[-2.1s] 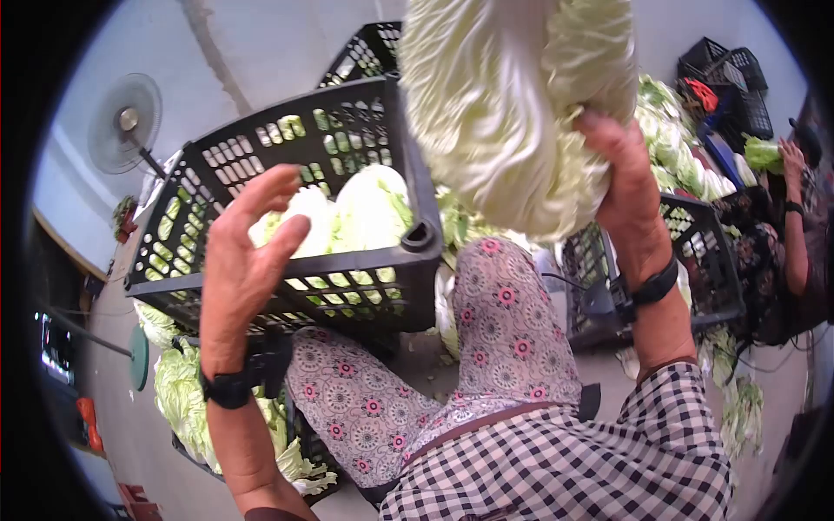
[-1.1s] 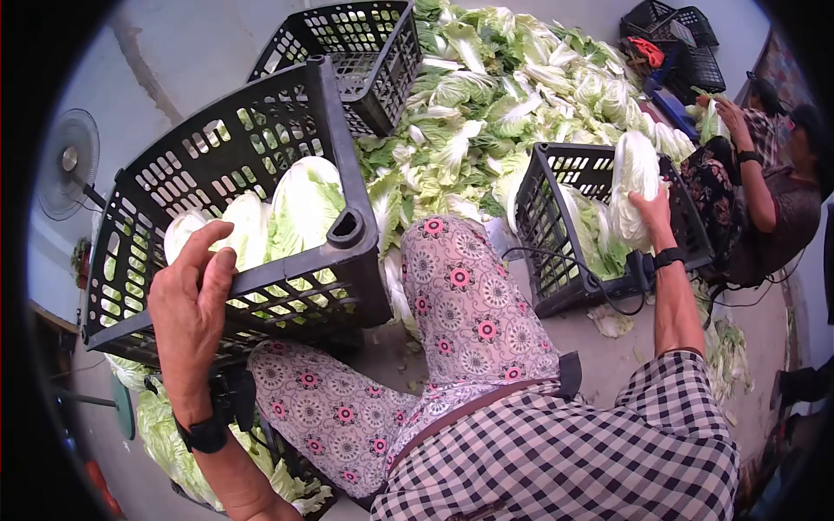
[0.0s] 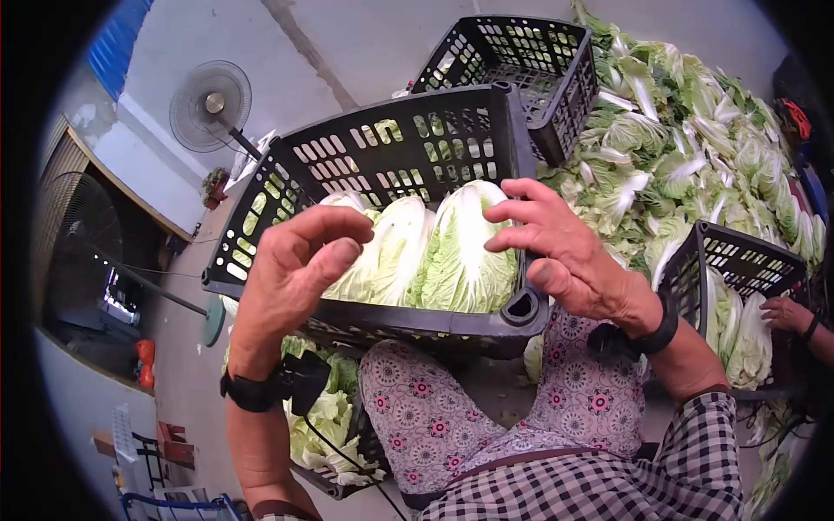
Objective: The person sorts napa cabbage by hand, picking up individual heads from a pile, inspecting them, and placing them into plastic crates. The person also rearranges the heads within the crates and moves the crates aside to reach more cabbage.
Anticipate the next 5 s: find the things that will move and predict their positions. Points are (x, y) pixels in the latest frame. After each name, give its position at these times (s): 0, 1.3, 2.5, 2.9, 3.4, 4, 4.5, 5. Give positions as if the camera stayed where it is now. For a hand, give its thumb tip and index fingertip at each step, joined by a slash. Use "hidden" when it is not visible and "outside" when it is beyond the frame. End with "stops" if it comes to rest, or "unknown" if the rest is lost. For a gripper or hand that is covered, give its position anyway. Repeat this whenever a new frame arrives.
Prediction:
black plastic crate: (384, 221) (412, 216) (423, 191) (450, 207) (402, 253) (402, 253) (425, 234) (428, 229)
napa cabbage head: (469, 250) (456, 244) (465, 229) (420, 177) (359, 64) (806, 288) (800, 310) (760, 338)
left hand: (357, 245)/(364, 230) (464, 192)/(452, 210) (472, 176)/(475, 193) (390, 90)/(389, 86) (236, 7)/outside (341, 245)/(335, 150) (292, 272)/(304, 258) (290, 273)/(300, 259)
right hand: (524, 282)/(501, 239) (554, 278)/(511, 259) (543, 280)/(511, 255) (537, 279)/(508, 251) (615, 208)/(643, 42) (791, 195)/(785, 161) (803, 277)/(814, 258) (763, 321)/(776, 304)

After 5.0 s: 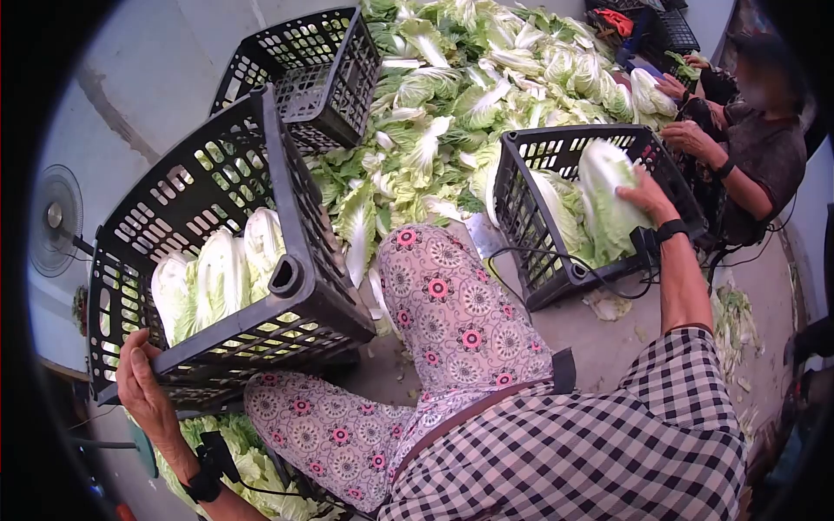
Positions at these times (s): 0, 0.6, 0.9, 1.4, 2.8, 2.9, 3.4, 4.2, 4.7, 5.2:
black plastic crate: (228, 254) (217, 261) (176, 283) (149, 305) (186, 239) (193, 233) (205, 234) (159, 245) hidden (179, 293)
napa cabbage head: (610, 198) (610, 226) (610, 226) (610, 226) hidden hidden hidden hidden hidden hidden
napa cabbage head: (220, 276) (220, 276) (220, 276) (220, 276) (220, 276) (220, 276) (230, 289) (120, 216) hidden (548, 47)
left hand: (133, 348)/(139, 332) (133, 348)/(143, 337) (135, 352)/(150, 362) (138, 352)/(151, 367) (171, 195)/(163, 201) (193, 186)/(188, 191) (228, 243)/(212, 239) (75, 215)/(74, 203) unknown
right hand: (618, 191)/(627, 171) (598, 208)/(602, 194) (518, 142)/(512, 122) (236, 268)/(250, 264) (258, 312)/(275, 300) (265, 315)/(276, 300) (274, 317)/(277, 305) (256, 316)/(254, 290) (203, 244)/(212, 68) (587, 60)/(579, 40)

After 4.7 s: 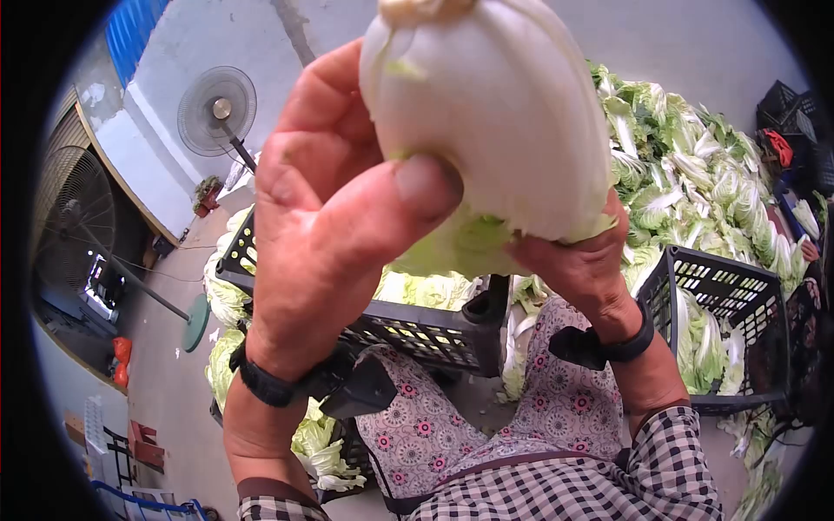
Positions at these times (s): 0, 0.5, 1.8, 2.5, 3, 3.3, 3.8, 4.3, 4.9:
black plastic crate: (384, 293) (384, 251) (381, 246) (420, 213) (474, 190) (483, 195) (487, 196) (481, 186) (454, 204)
napa cabbage head: (485, 130) (725, 198) hidden hidden hidden hidden hidden hidden hidden
napa cabbage head: (451, 262) (451, 262) (451, 262) (451, 262) (451, 262) (462, 256) (472, 263) (445, 211) (389, 138)
left hand: (437, 181)/(414, 47) (354, 271)/(356, 274) (353, 271)/(358, 276) (372, 201)/(362, 196) (450, 225)/(443, 216) (461, 238)/(461, 220) (472, 253)/(472, 230) (442, 197)/(440, 173) (365, 171)/(302, 67)
right hand: (486, 243)/(541, 127) (748, 217)/(747, 196) (554, 240)/(547, 201) (505, 243)/(488, 260) (511, 250)/(495, 253) (515, 261)/(507, 249) (514, 262)/(503, 249) (517, 256)/(498, 252) (520, 246)/(534, 160)

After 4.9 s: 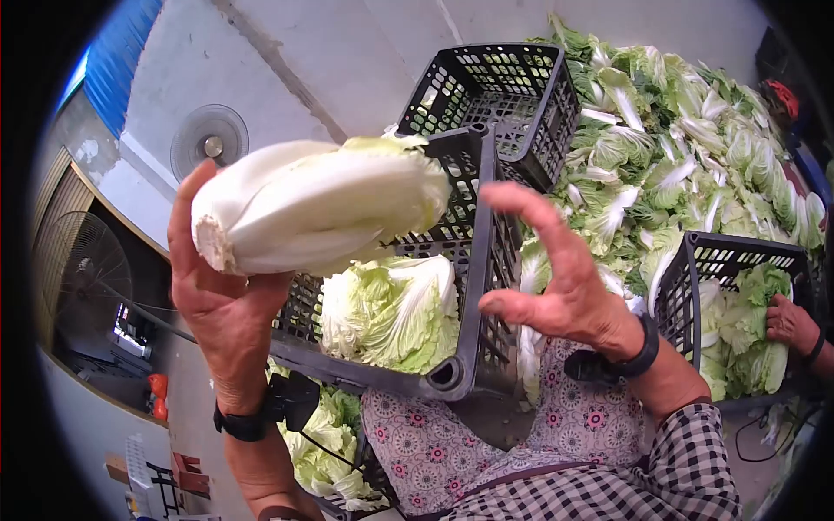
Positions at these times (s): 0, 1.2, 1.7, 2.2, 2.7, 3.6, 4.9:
black plastic crate: (397, 274) (396, 275) (405, 274) (404, 270) (420, 275) (423, 269) (361, 289)
napa cabbage head: (319, 206) (712, 243) (713, 272) (723, 285) (791, 280) (723, 312) (723, 312)
left hand: (292, 262)/(202, 168) (328, 332)/(340, 323) (315, 336)/(331, 322) (313, 334)/(332, 322) (311, 332)/(328, 318) (311, 332)/(330, 317) (321, 341)/(336, 339)
right hand: (484, 309)/(492, 197) (738, 245)/(733, 216) (737, 268)/(732, 246) (755, 299)/(732, 275) (812, 289)/(799, 265) (759, 243)/(755, 234) (407, 314)/(409, 300)

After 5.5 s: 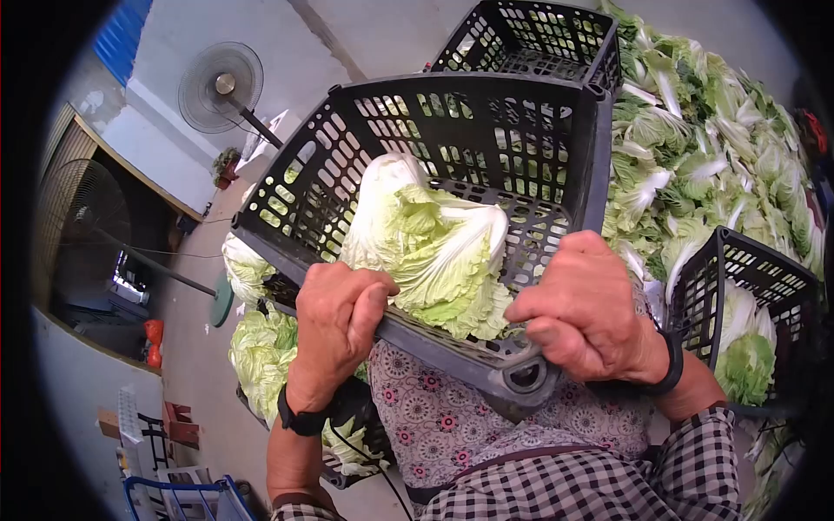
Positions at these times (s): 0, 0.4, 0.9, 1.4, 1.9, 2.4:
black plastic crate: (430, 228) (444, 226) (489, 186) (473, 203) (427, 229) (427, 229)
napa cabbage head: (453, 267) (453, 267) (461, 265) (477, 172) (405, 81) (742, 256)
left hand: (382, 287)/(385, 292) (400, 207)/(380, 178) (476, 239)/(469, 192) (454, 156)/(457, 121) (398, 116)/(321, 2) (408, 339)/(415, 228)
right hand: (524, 327)/(527, 315) (499, 350)/(502, 326) (553, 333)/(560, 317) (529, 353)/(527, 333) (549, 329)/(656, 84) (781, 304)/(790, 226)

